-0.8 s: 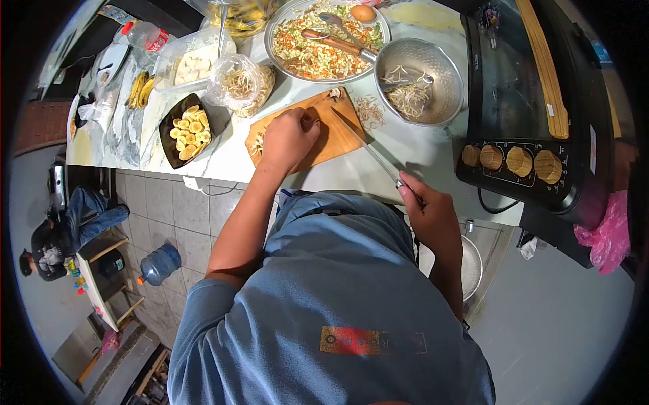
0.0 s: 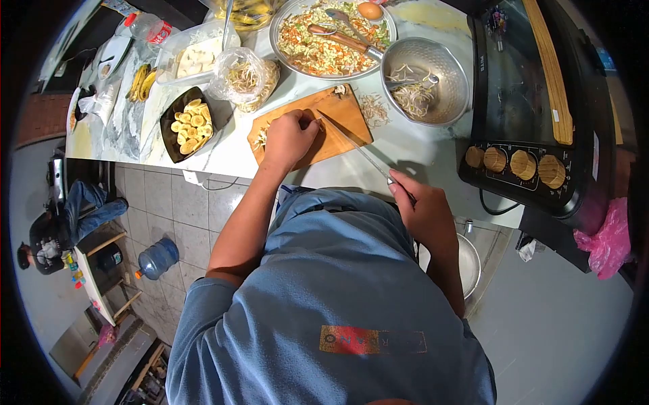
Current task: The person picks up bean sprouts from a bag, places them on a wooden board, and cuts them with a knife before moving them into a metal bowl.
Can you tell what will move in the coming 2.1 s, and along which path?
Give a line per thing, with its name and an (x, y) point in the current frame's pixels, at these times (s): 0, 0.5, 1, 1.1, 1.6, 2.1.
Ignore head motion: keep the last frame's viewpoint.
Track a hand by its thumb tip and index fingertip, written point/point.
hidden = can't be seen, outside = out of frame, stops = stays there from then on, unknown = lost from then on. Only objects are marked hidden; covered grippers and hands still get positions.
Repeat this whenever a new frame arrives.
long kitchen knife: (366, 153) (365, 153) (365, 154) (366, 153) (410, 150) (417, 181)
pinch of bean sprouts: (317, 122) (317, 122) (318, 122) (318, 121) (315, 118) (362, 75)
right hand: (393, 187)/(393, 174) (392, 188)/(392, 175) (387, 186)/(389, 171) (389, 186)/(391, 171) (429, 188)/(430, 177) (436, 217)/(438, 204)

